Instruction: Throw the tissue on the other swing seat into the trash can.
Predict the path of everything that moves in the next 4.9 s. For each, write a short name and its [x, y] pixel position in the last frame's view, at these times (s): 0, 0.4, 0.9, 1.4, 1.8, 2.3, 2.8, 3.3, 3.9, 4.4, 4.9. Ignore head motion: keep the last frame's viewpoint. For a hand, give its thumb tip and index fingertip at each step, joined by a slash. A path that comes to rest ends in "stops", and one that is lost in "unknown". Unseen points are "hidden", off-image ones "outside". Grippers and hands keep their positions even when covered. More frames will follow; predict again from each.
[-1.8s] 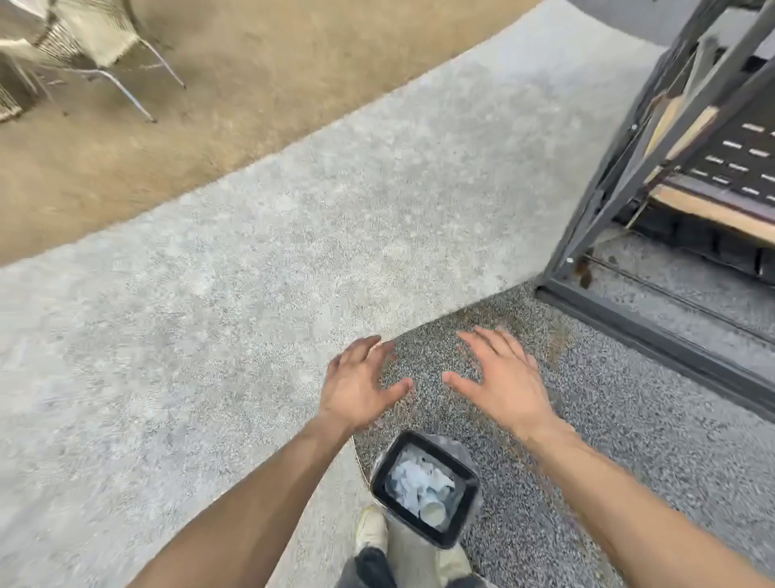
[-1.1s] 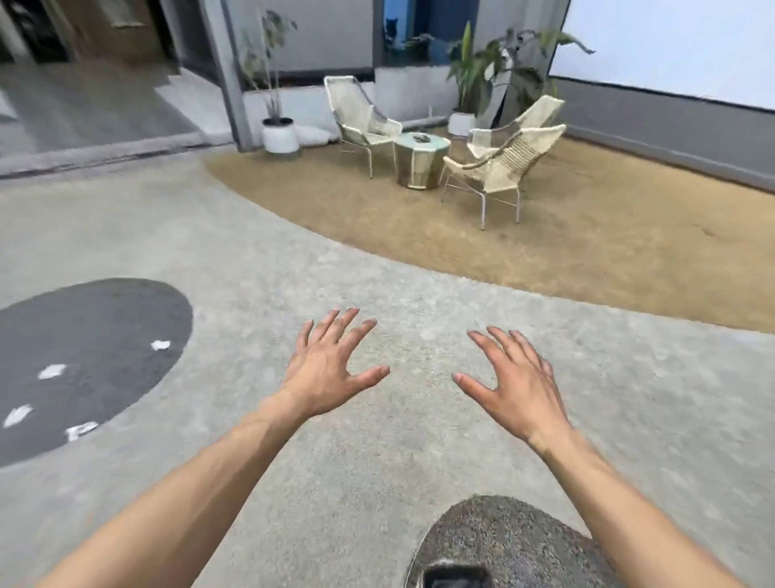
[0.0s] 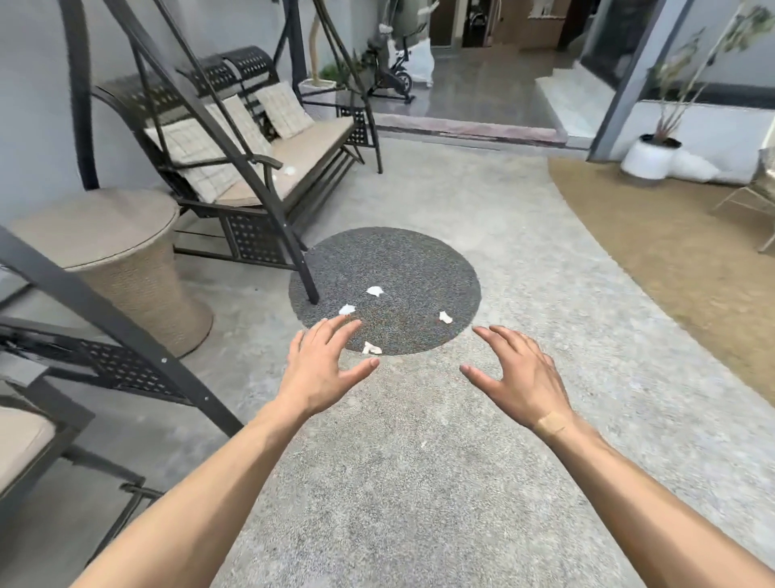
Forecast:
left hand: [376, 359]/[360, 319] [397, 286]/[381, 260] [405, 226]/[388, 210] [373, 177]/[361, 168] [362, 149]/[350, 142] [358, 121]/[346, 116] [326, 112]/[313, 111] [285, 105]/[273, 106] [266, 119]/[255, 119] [274, 161]/[264, 161] [273, 180]/[272, 182]
right hand: [465, 366]/[477, 325] [455, 285]/[461, 259] [449, 222]/[451, 206] [408, 169]/[410, 159] [393, 143]/[395, 134] [384, 117]/[384, 111] [346, 107]/[345, 102] [303, 99]/[300, 96] [277, 114]/[270, 112] [287, 156]/[277, 156] [289, 172]/[286, 175]

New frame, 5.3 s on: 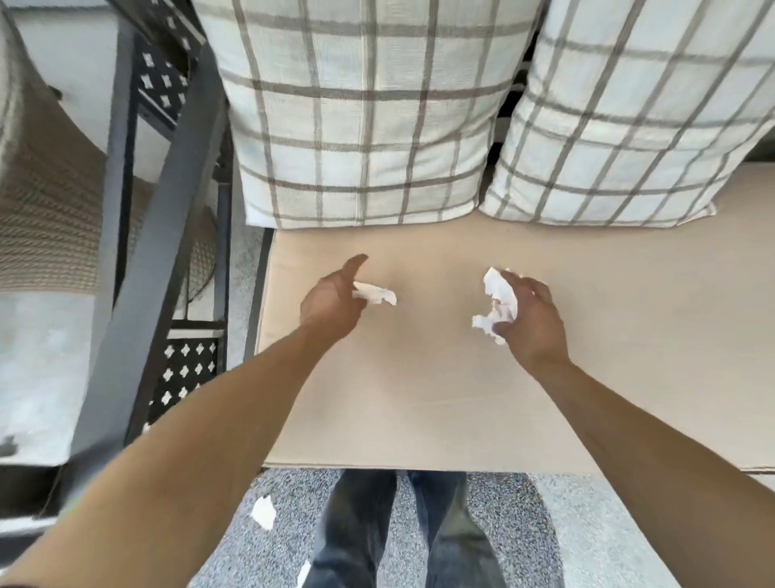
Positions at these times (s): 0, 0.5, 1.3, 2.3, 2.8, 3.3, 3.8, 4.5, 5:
crumpled white tissue: [487, 324] [503, 317] [445, 214] hidden hidden hidden hidden hidden hidden
twisted white tissue: [374, 293] [372, 299] [265, 259] hidden hidden hidden hidden hidden hidden
ragged crumpled white tissue: [500, 292] [496, 304] [409, 197] hidden hidden hidden hidden hidden hidden
left hand: [363, 300]/[363, 263] [370, 298]/[367, 296] [270, 310]/[255, 295] unknown
right hand: [499, 326]/[501, 275] [501, 308]/[502, 307] [443, 215]/[413, 176] unknown

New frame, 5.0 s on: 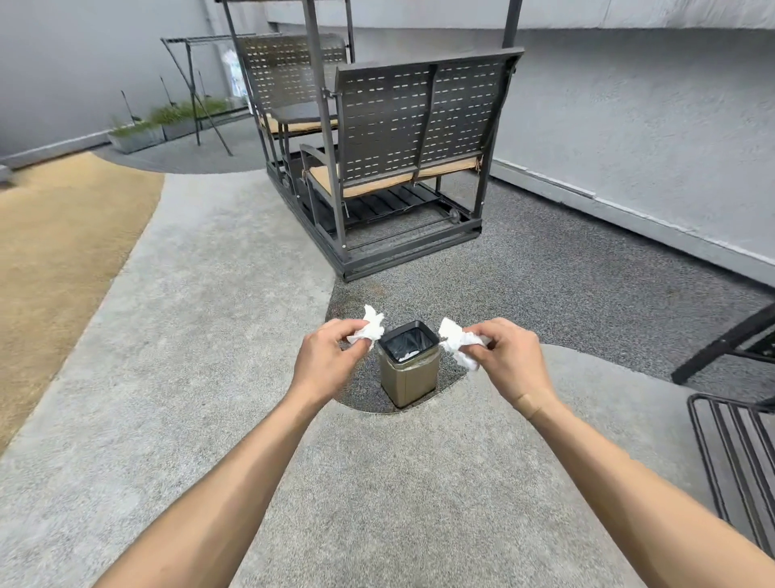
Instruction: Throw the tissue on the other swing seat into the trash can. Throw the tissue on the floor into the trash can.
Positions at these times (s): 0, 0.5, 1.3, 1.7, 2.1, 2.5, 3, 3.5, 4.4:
small crumpled white tissue: [369, 326] [386, 248] [385, 270] [395, 324] [399, 338] hidden hidden hidden hidden
crumpled white tissue: [464, 348] [446, 269] [423, 276] [419, 327] [419, 340] hidden hidden hidden hidden
twisted white tissue: [369, 323] [386, 245] [385, 269] [394, 323] [400, 337] hidden hidden hidden hidden
ragged crumpled white tissue: [454, 336] [441, 261] [421, 273] [418, 323] [418, 339] hidden hidden hidden hidden
left hand: [370, 337]/[373, 323] [386, 253]/[387, 246] [384, 272]/[384, 267] [394, 325]/[392, 324] [401, 339]/[395, 339] [410, 288]/[407, 284] [472, 209]/[478, 195] [617, 274]/[661, 257] outside
right hand: [463, 342]/[460, 331] [446, 267]/[446, 258] [425, 272]/[426, 271] [420, 321]/[424, 323] [414, 332]/[420, 334] [430, 282]/[435, 277] [496, 218]/[516, 206] [638, 319]/[711, 313] unknown

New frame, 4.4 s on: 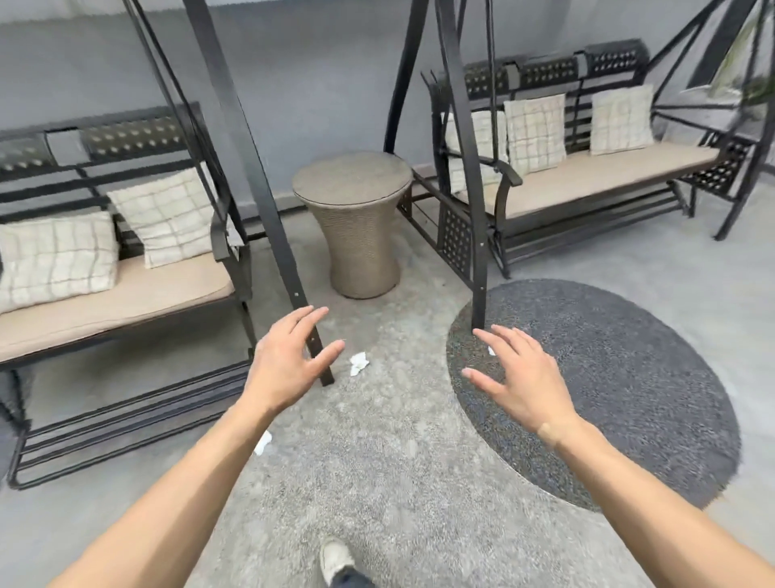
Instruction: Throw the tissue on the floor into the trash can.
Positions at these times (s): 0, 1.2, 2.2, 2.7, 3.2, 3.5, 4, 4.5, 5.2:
small white tissue: [263, 443] [263, 443] [263, 443] [258, 404] [316, 370] [323, 366] [367, 347] [427, 307] [507, 281]
stained white tissue: [358, 363] [358, 363] [358, 363] [358, 363] [358, 363] [356, 369] [406, 377] [469, 397] [563, 371]
left hand: [336, 341]/[321, 308] [175, 350]/[164, 345] [251, 429]/[239, 421] [250, 432]/[251, 431] [317, 393]/[319, 390] [319, 391]/[322, 388] [364, 370]/[369, 370] [418, 337]/[425, 340] [487, 309]/[495, 313]
right hand: [464, 369]/[475, 329] [271, 317]/[279, 306] [328, 384]/[333, 375] [346, 383]/[352, 374] [355, 371]/[357, 358] [361, 368]/[361, 367] [414, 380]/[414, 378] [473, 404]/[475, 400] [570, 375]/[569, 374]

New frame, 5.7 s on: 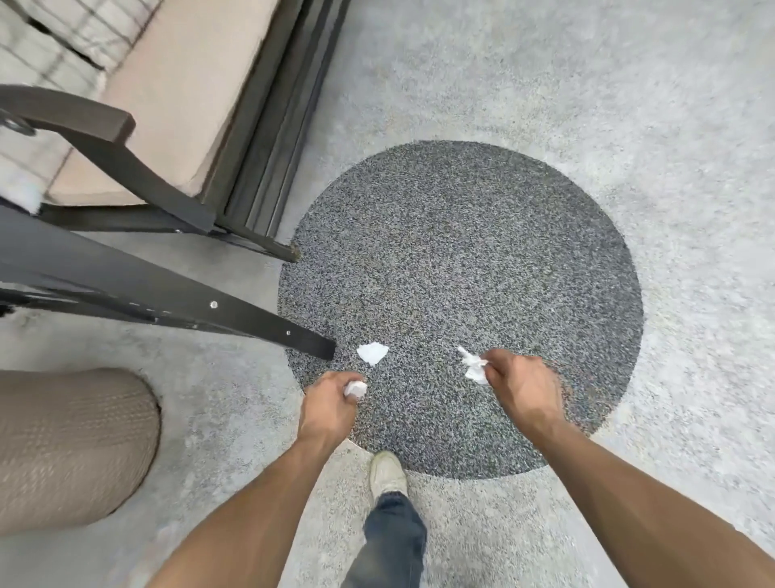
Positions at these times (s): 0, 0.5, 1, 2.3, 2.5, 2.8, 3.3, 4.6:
small white tissue: [355, 389] [360, 362] [363, 349] [362, 283] [412, 218] outside hidden hidden
stained white tissue: [473, 365] [422, 335] [401, 349] [453, 250] [577, 187] outside hidden hidden
folded white tissue: [372, 353] [372, 353] [378, 353] [370, 259] [425, 197] [753, 155] hidden hidden
left hand: [348, 395]/[361, 375] [357, 363]/[361, 352] [370, 368]/[370, 342] [360, 261]/[372, 245] [422, 191]/[442, 182] outside unknown
right hand: [490, 362]/[484, 361] [427, 326]/[421, 322] [405, 344]/[403, 341] [475, 240]/[464, 234] [626, 180]/[605, 171] outside unknown

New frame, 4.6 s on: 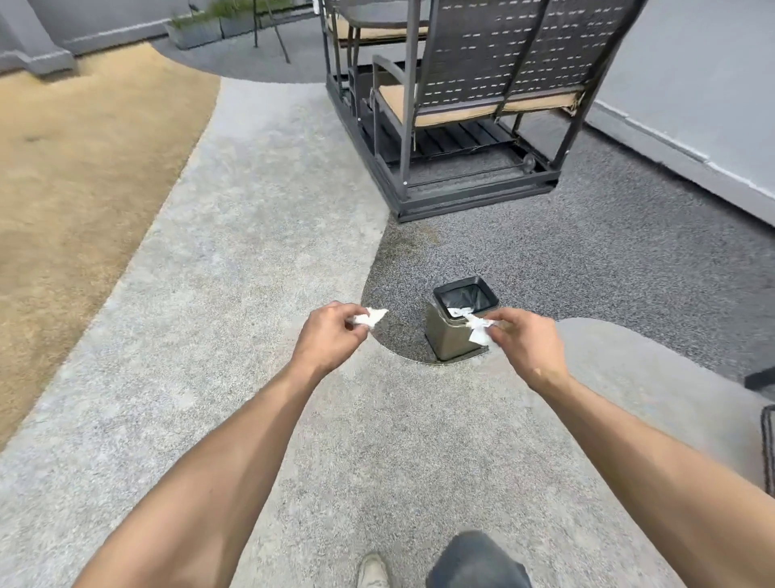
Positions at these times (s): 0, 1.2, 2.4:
small white tissue: [364, 319] [467, 198] [460, 276]
stained white tissue: [480, 329] [515, 201] [482, 277]
folded white tissue: [373, 316] [478, 191] [461, 272]
left hand: [362, 325]/[367, 313] [471, 191]/[476, 189] [459, 272]/[460, 271]
right hand: [487, 326]/[485, 319] [521, 201]/[521, 196] [489, 277]/[487, 276]

